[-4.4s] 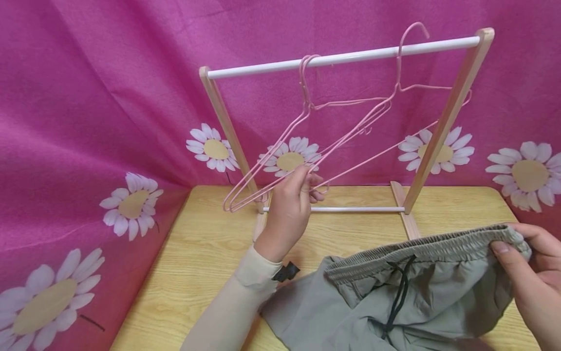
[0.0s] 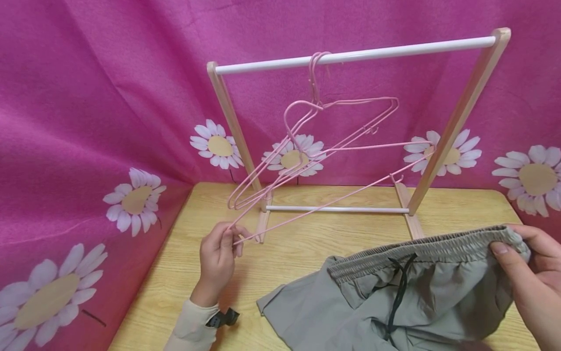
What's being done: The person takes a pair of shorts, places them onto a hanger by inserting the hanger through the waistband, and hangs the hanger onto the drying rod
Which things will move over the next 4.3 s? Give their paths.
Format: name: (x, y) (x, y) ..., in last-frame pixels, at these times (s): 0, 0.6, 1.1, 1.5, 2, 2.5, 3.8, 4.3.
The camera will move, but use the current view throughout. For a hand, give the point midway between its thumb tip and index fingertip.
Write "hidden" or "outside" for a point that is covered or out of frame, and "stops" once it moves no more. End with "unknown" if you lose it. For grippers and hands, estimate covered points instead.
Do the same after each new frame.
pink wire hanger: (320, 177) (315, 185) (310, 194) (313, 203) (316, 214) (316, 219) (309, 220) (310, 217)
left hand: (242, 228) (235, 234) (230, 239) (231, 242) (233, 244) (233, 245) (227, 240) (222, 224)

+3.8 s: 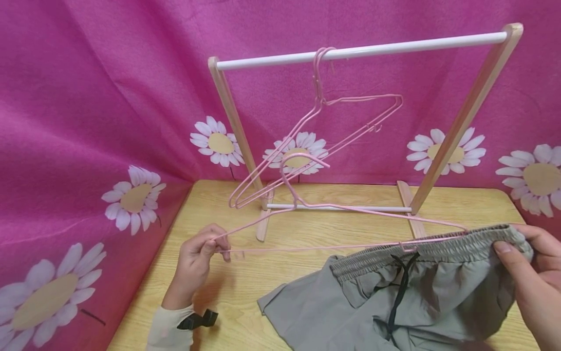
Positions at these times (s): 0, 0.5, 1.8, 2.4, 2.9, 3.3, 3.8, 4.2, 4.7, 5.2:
pink wire hanger: (311, 219) (312, 216) (323, 225) (326, 222) (334, 230) (326, 231) (316, 236) (312, 230) (315, 224) (320, 222)
gray-green drawstring shorts: (408, 292) (406, 295) (400, 299) (398, 300) (398, 302) (394, 303) stops
left hand: (228, 239) (223, 223) (216, 220) (205, 207) (202, 208) (202, 202) (195, 205) (197, 207) (204, 208) (210, 209)
right hand: (490, 233) (487, 237) (480, 240) (480, 242) (476, 245) (467, 250) (460, 254) stops

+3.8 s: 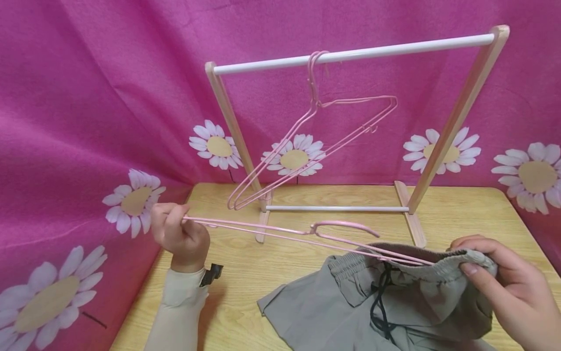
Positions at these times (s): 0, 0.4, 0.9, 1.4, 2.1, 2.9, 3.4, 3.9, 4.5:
pink wire hanger: (312, 235) (308, 229) (312, 224) (317, 222) (334, 224) (351, 229) (360, 231) (377, 238) (383, 241)
left hand: (193, 206) (196, 208) (202, 209) (208, 210) (223, 215) (240, 224) (248, 229) (261, 235) (267, 238)
right hand: (455, 251) (453, 251) (456, 249) (453, 250) (450, 250) (447, 250) (447, 248) (442, 248) (438, 247)

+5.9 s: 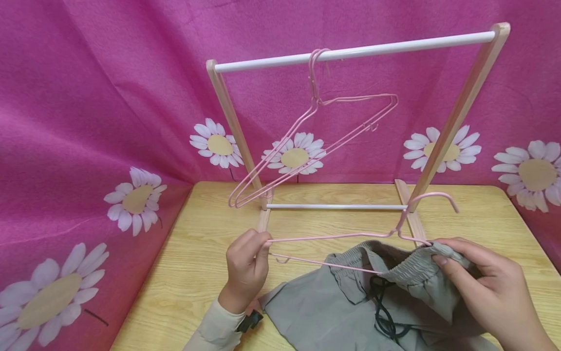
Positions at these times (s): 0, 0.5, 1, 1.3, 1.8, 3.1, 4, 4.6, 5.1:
pink wire hanger: (393, 243) (399, 245) (398, 245) (398, 243) (406, 237) (423, 226) (439, 228) (448, 227) (450, 230)
gray-green drawstring shorts: (388, 301) (388, 301) (388, 302) (388, 300) (391, 299) (398, 296) (401, 297) (399, 296) (394, 296)
left hand: (277, 240) (283, 242) (283, 243) (284, 242) (275, 231) (322, 263) (338, 274) (319, 269) (293, 253)
right hand: (429, 244) (425, 245) (423, 245) (424, 244) (432, 241) (448, 232) (462, 233) (469, 232) (471, 232)

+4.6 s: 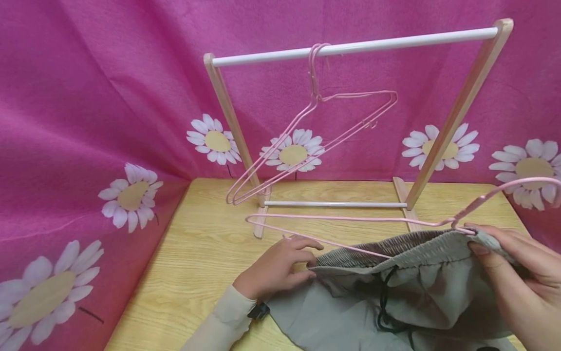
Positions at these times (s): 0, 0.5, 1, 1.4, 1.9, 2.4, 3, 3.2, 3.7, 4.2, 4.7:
pink wire hanger: (447, 226) (449, 229) (449, 233) (448, 237) (442, 238) (435, 239) (428, 240) (428, 241) (424, 244) (415, 246) (407, 245)
gray-green drawstring shorts: (397, 294) (392, 294) (389, 295) (386, 296) (381, 297) (378, 297) (375, 298) (375, 298) (375, 300) (372, 301) (370, 300)
left hand: (317, 267) (291, 251) (284, 242) (274, 240) (264, 240) (254, 238) (255, 235) (256, 235) (263, 235) (278, 237) (291, 238)
right hand: (469, 230) (470, 231) (472, 234) (470, 236) (464, 238) (459, 239) (454, 242) (453, 243) (450, 243) (442, 251) (435, 247)

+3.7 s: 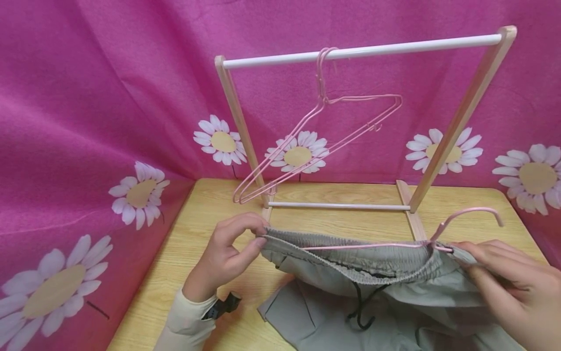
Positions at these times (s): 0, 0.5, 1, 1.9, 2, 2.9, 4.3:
pink wire hanger: (428, 245) (419, 246) (411, 246) (397, 247) (395, 247) (382, 247) (373, 258)
gray-green drawstring shorts: (380, 298) (377, 299) (374, 298) (371, 303) (372, 303) (372, 305) (366, 309)
left hand: (269, 233) (284, 236) (296, 237) (325, 242) (326, 242) (346, 245) (357, 253)
right hand: (454, 244) (446, 251) (439, 248) (425, 248) (423, 249) (411, 249) (392, 263)

